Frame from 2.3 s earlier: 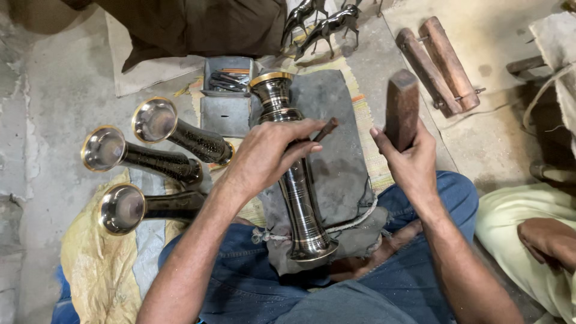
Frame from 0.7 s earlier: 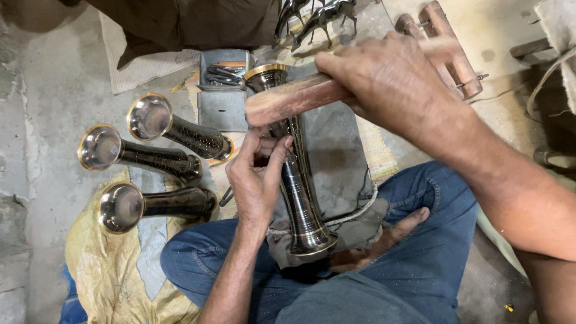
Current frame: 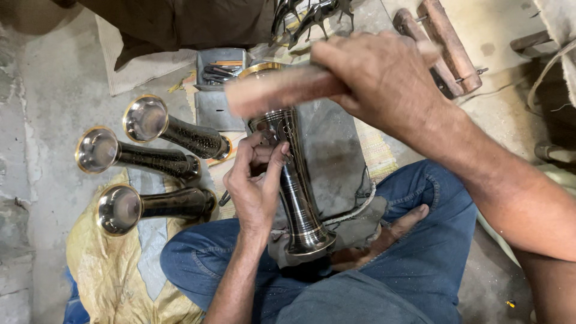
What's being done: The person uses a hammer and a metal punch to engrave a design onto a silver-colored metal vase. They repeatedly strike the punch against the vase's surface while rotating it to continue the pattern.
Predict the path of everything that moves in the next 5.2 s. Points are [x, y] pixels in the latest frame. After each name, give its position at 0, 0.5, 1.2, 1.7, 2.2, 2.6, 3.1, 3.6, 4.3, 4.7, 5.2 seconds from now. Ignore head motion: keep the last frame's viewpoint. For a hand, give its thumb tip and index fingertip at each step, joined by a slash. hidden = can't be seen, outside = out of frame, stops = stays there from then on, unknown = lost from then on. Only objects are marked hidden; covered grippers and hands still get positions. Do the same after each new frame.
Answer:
wooden mallet stick: [328, 77] [325, 83] [370, 134] [400, 146] [392, 135] [385, 133] [344, 102] [319, 83] [322, 94] [332, 126] [389, 157]
metal punch: [274, 140] [275, 139] [319, 137] [333, 153] [316, 136] [321, 141] [295, 130] [260, 157] [265, 141] [302, 135] [324, 155]
left hand: [283, 149]/[265, 136] [285, 148]/[270, 137] [319, 155]/[320, 127] [325, 169]/[336, 148] [311, 157]/[315, 129] [316, 160]/[324, 135] [299, 150]/[291, 123] [276, 155]/[264, 156] [280, 151]/[267, 135] [304, 153]/[310, 127] [310, 166]/[324, 150]
right hand: [324, 81]/[329, 66] [329, 97]/[332, 77] [370, 144]/[371, 125] [375, 148]/[391, 139] [373, 142]/[386, 125] [385, 140]/[387, 126] [362, 119]/[360, 104] [300, 92]/[288, 78] [326, 98]/[330, 81] [346, 146]/[353, 119] [378, 149]/[391, 147]

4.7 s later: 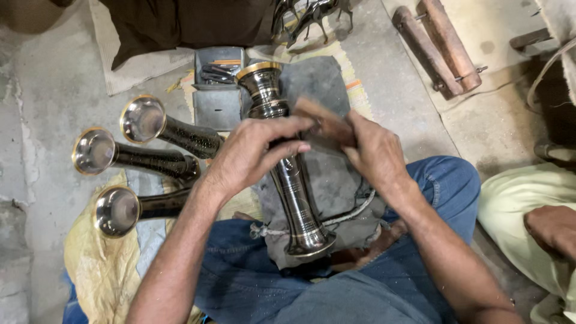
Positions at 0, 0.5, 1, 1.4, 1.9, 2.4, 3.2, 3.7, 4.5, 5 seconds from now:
wooden mallet stick: [331, 126] [388, 157] [357, 132] [341, 116] [290, 83] [265, 94] [337, 79] [364, 88] [372, 136] [398, 155]
metal punch: [301, 135] [324, 156] [309, 140] [296, 134] [273, 133] [257, 155] [268, 143] [280, 140] [322, 135] [335, 148]
left hand: [304, 153]/[309, 128] [309, 167]/[323, 150] [303, 158]/[310, 134] [299, 151]/[296, 123] [278, 146]/[266, 124] [269, 153]/[258, 151] [281, 148]/[264, 140] [290, 148]/[275, 139] [318, 153]/[315, 134] [326, 165]/[335, 143]
right hand: [346, 146]/[352, 119] [378, 149]/[391, 146] [377, 137]/[380, 129] [365, 117]/[372, 106] [331, 95]/[331, 76] [278, 84]/[270, 77] [318, 78]/[315, 72] [348, 96]/[344, 77] [368, 152]/[380, 143] [377, 175]/[390, 160]

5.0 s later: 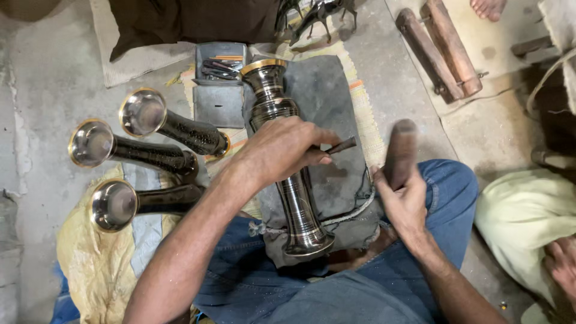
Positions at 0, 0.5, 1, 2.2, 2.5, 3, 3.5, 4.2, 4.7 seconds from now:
wooden mallet stick: [400, 157] [384, 162] [418, 242] [418, 242] [418, 242] [418, 242] [418, 242] [453, 192] [306, 60]
metal punch: [337, 148] [340, 150] [197, 215] hidden hidden hidden [229, 153] [248, 102] [246, 110]
silver vase with brass rims: [287, 162] [287, 162] [287, 162] [433, 75] [426, 68] [418, 66] [406, 64] stops
silver vase with brass rims: [151, 202] [151, 202] [151, 202] [146, 187] [289, 134] [285, 161] stops
left hand: [327, 164]/[337, 143] [329, 167]/[340, 147] [206, 211]/[199, 201] [202, 199]/[128, 145] [288, 174]/[308, 166] [279, 221]/[307, 198] [242, 159]/[235, 147] [262, 112]/[244, 95] [265, 117]/[244, 110]
right hand: [376, 176]/[390, 162] [387, 182]/[399, 166] [380, 197]/[352, 175] [417, 75]/[458, 34] [399, 62]/[423, 32] [403, 98]/[437, 39] [331, 262]/[335, 233] [457, 206]/[457, 190] [323, 80]/[313, 38]

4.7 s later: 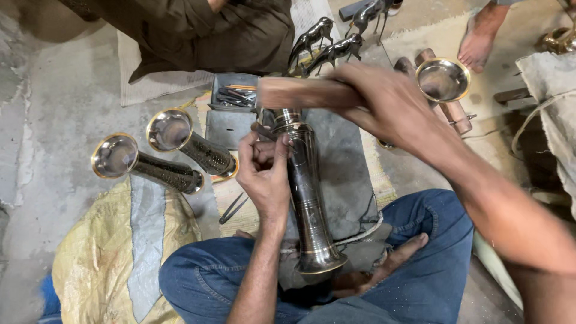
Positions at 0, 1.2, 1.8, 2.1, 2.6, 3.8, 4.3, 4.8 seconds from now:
wooden mallet stick: [328, 94] [363, 119] [360, 123] [361, 109] [329, 73] [306, 77] [329, 74] [371, 98]
metal punch: [267, 133] [315, 126] [317, 132] [310, 123] [264, 140] [264, 132] [289, 113] [313, 114]
left hand: [285, 140]/[264, 133] [312, 144]/[315, 114] [311, 148]/[319, 122] [307, 143]/[309, 114] [280, 143]/[260, 137] [281, 135]/[266, 136] [297, 127]/[289, 119] [313, 133]/[309, 106]
right hand: [342, 111]/[336, 76] [377, 131]/[384, 115] [374, 137]/[384, 118] [374, 120]/[382, 99] [312, 79]/[306, 77] [298, 76]/[292, 64] [346, 82]/[347, 63] [372, 119]/[384, 90]

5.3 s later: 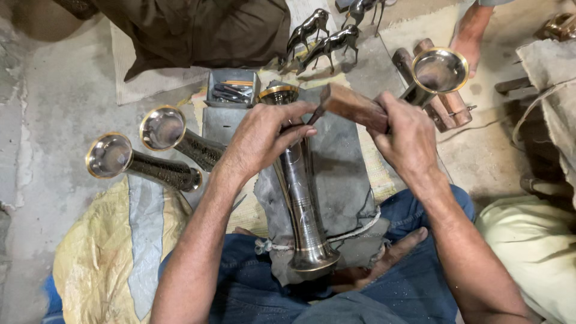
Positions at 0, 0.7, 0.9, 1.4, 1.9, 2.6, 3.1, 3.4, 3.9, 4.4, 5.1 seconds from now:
wooden mallet stick: [358, 109] [378, 112] [376, 117] [353, 168] [345, 171] [344, 170] [344, 170] [344, 170] [349, 169] [351, 165] [352, 171]
metal punch: [313, 118] [314, 122] [275, 118] [235, 176] [247, 173] [249, 174] [249, 175] [250, 176] [250, 176] [249, 174] [246, 188]
left hand: [314, 134]/[315, 106] [310, 141]/[312, 115] [283, 127]/[280, 106] [247, 174]/[237, 164] [256, 172]/[248, 162] [258, 174]/[249, 164] [260, 174]/[251, 164] [260, 173]/[250, 163] [260, 174]/[250, 166] [259, 174]/[249, 163] [264, 189]/[251, 177]
right hand: [369, 126]/[379, 107] [365, 130]/[382, 112] [367, 133]/[388, 125] [353, 174]/[364, 161] [348, 178]/[356, 165] [349, 176]/[357, 164] [350, 176]/[359, 164] [348, 175]/[357, 162] [351, 175]/[360, 164] [353, 173]/[362, 163] [344, 168]/[358, 151]

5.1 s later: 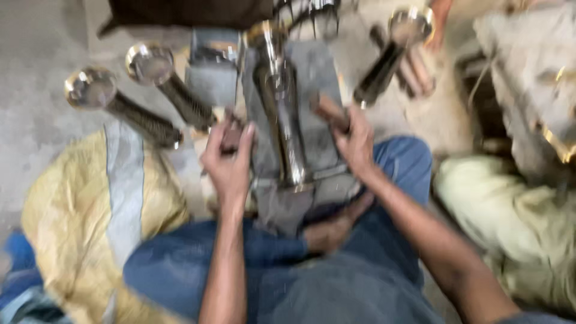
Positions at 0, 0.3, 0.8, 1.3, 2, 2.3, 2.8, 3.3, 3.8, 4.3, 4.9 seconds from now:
wooden mallet stick: [333, 113] [330, 115] [325, 100] [326, 58] [340, 59] [345, 31] [317, 16] [300, 21] [281, 62] [303, 60] [338, 24]
metal punch: [234, 126] [238, 127] [264, 59] [281, 52] [296, 65] [289, 51] [261, 58] [260, 59] [224, 77] [258, 75] [261, 72]
left hand: [251, 126]/[238, 116] [252, 131]/[244, 120] [276, 73]/[263, 54] [284, 68]/[280, 43] [296, 78]/[300, 57] [288, 71]/[286, 47] [268, 68]/[257, 50] [269, 72]/[259, 57] [241, 80]/[231, 70] [270, 83]/[255, 66] [271, 80]/[255, 65]
right hand: [326, 112]/[339, 93] [327, 118]/[339, 105] [328, 122]/[333, 100] [334, 84]/[338, 51] [357, 60]/[362, 49] [346, 58]/[353, 34] [320, 23]/outside [312, 36]/[310, 9] [278, 96]/[287, 41] [308, 85]/[315, 64] [322, 33]/[329, 10]

